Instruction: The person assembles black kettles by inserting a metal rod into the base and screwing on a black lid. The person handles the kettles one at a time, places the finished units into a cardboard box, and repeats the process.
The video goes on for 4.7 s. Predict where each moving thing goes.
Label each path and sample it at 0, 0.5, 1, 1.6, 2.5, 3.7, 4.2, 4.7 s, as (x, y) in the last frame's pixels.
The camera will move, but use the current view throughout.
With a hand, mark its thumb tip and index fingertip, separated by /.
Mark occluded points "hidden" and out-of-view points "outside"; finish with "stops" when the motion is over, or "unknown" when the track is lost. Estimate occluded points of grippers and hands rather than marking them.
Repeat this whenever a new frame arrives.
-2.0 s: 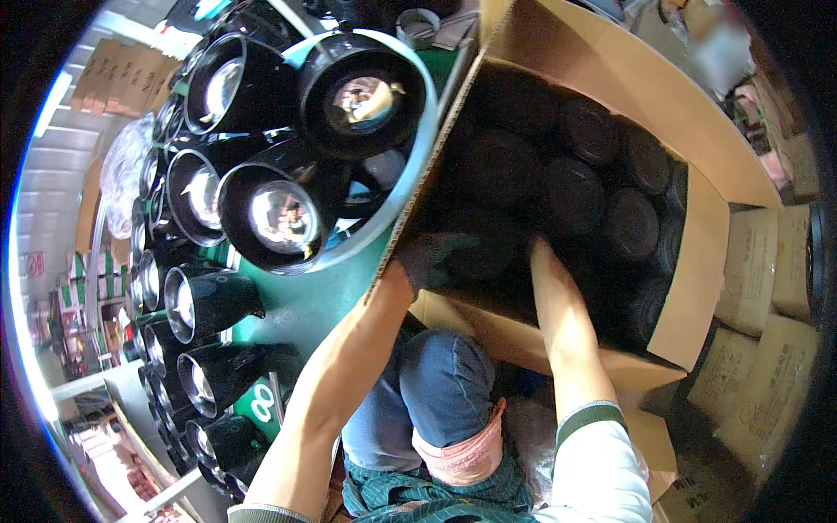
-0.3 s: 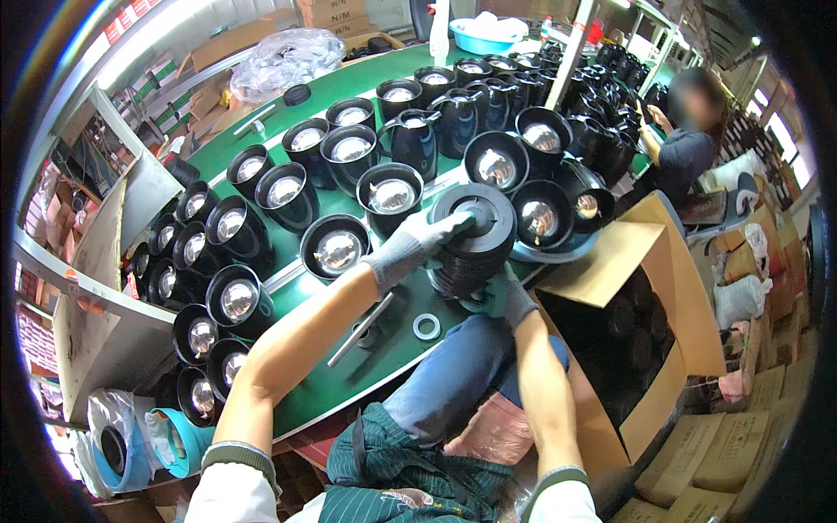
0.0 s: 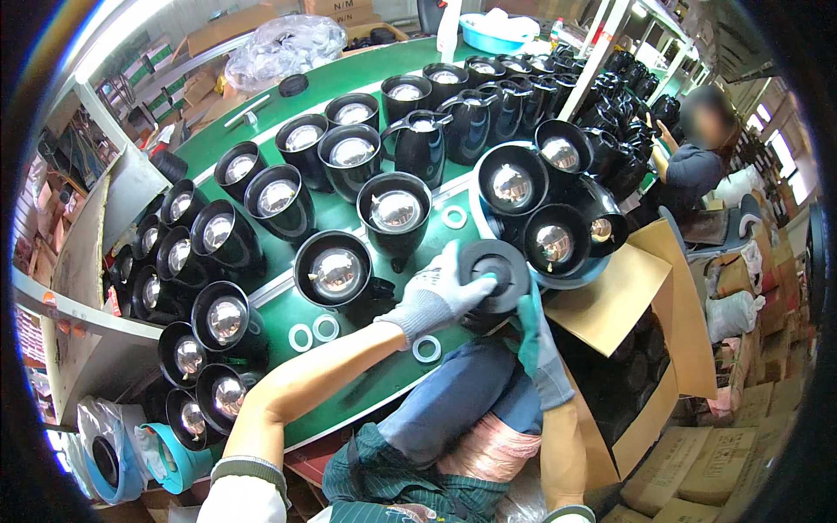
stack of black round lids: (489, 288) (505, 292) (503, 288) (528, 347) (495, 299) stops
black kettle: (352, 160) (352, 160) (346, 100) (452, 425) (394, 398) (407, 429) (417, 437) (435, 413)
black round lid: hidden hidden hidden (548, 336) (514, 287) (516, 473) (504, 466) (525, 435)
left hand: (492, 281)/(455, 247) (424, 203)/(421, 162) (318, 133)/(325, 113) (350, 444)/(360, 413) (383, 411)/(400, 385) (429, 460)/(456, 436) (434, 457)/(458, 439) (402, 387)/(404, 362)
right hand: (536, 288)/(534, 277) (536, 289)/(527, 280) (543, 298)/(562, 280) (456, 491)/(478, 468) (492, 309)/(564, 266) (479, 518)/(488, 482) (482, 512)/(491, 488) (504, 474)/(535, 404)

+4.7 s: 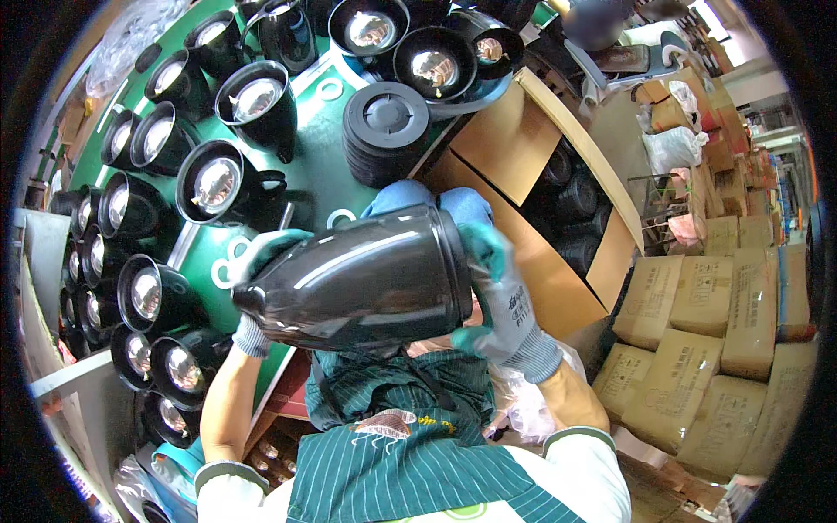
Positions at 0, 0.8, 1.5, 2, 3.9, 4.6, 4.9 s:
black kettle: (356, 284) (422, 281) (379, 298) (391, 306) (405, 322) (428, 331) (428, 331)
black round lid: (452, 265) (537, 278) (513, 302) hidden (406, 316) (435, 314) (435, 314)
metal T-handle wrench: (286, 217) (286, 217) (286, 217) (286, 217) (269, 245) (458, 281) (448, 263)
left hand: (310, 270)/(303, 241) (349, 273)/(363, 243) (313, 267)/(316, 242) (313, 288)/(326, 257) (293, 275)/(256, 251) (405, 331)/(422, 264) (474, 353)/(448, 278)
right hand: (461, 329)/(468, 238) (502, 305)/(495, 211) (504, 359)/(498, 236) (485, 313)/(502, 262) (420, 344)/(420, 269) (506, 233)/(472, 206) (440, 197)/(419, 183)

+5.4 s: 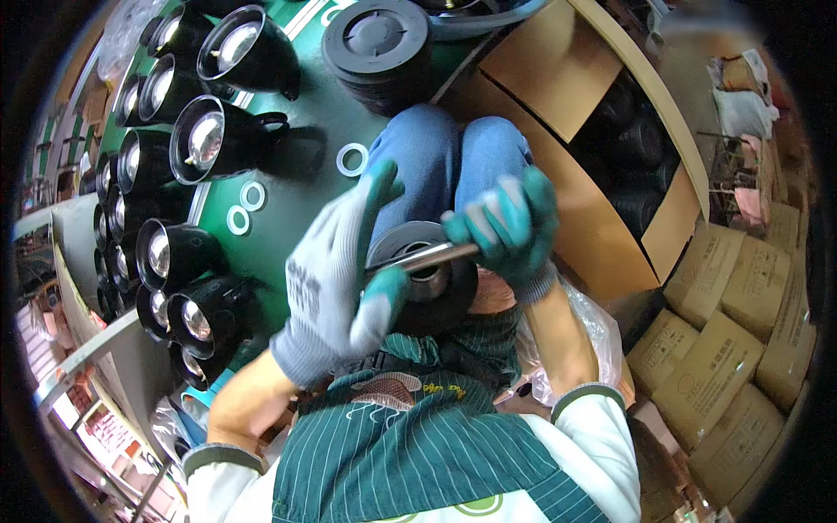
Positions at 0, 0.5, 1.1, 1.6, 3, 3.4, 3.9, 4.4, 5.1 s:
black kettle: (421, 294) (421, 294) (421, 294) (431, 288) outside stops
black kettle: (171, 89) (171, 89) (171, 89) (171, 89) (175, 77) (98, 69) (226, 202) (267, 210) (299, 205)
black round lid: (421, 275) (421, 275) (421, 275) (480, 286) hidden hidden hidden hidden hidden
black round lid: (375, 35) (375, 35) (375, 35) (375, 35) (375, 35) (375, 35) (375, 35) (375, 35) (285, 173)
metal T-handle wrench: (429, 258) (443, 265) (421, 211) (285, 157) stops
left hand: (404, 272)/(385, 164) (479, 191)/(485, 185) (295, 127)/(354, 114) (304, 220)/(271, 196) (182, 103)/(170, 85) (111, 117)/(98, 98) (205, 289)/(164, 232) (260, 224)/(247, 189) (345, 232)/(332, 185)
right hand: (530, 176)/(513, 233) (444, 401)/(458, 384) (428, 393)/(472, 306) (454, 369)/(505, 262) (477, 167)/(461, 235) (325, 192)/(321, 179) (326, 267)/(274, 201) (349, 213)/(346, 171) (316, 276)/(273, 132)

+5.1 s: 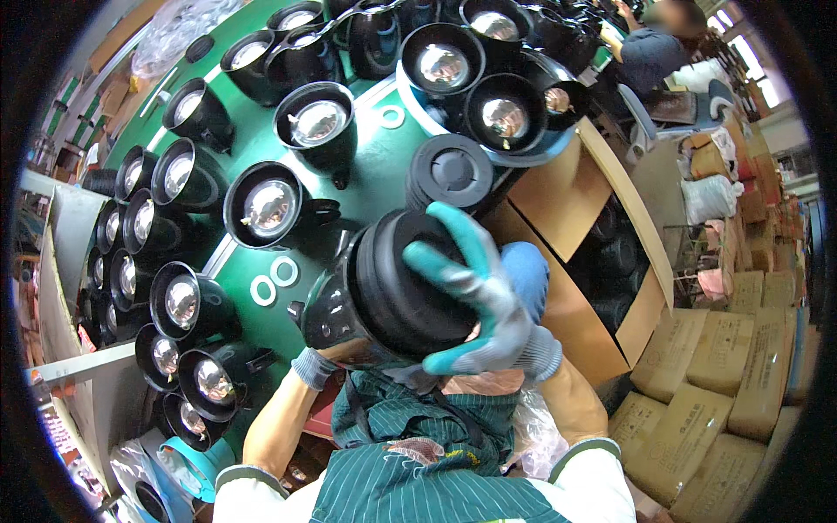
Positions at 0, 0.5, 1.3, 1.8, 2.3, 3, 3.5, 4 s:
black kettle: (351, 295) (408, 314) (422, 330) (408, 316) (413, 310) (434, 335) (497, 315) (533, 341)
black round lid: (416, 284) (501, 304) (527, 343) (513, 323) (518, 304) (545, 357) hidden hidden
left hand: (388, 326)/(381, 283) (376, 321)/(375, 282) (361, 292)/(367, 270) (357, 297)/(360, 270) (358, 286)/(358, 254) (370, 289)/(380, 276) (465, 323)/(475, 267) (509, 416)/(548, 331)
right hand: (432, 368)/(419, 250) (498, 377)/(503, 274) (512, 397)/(546, 282) (503, 405)/(529, 265) (505, 339)/(521, 262) (524, 426)/(552, 314) (546, 320)/(536, 284) (594, 312)/(567, 285)

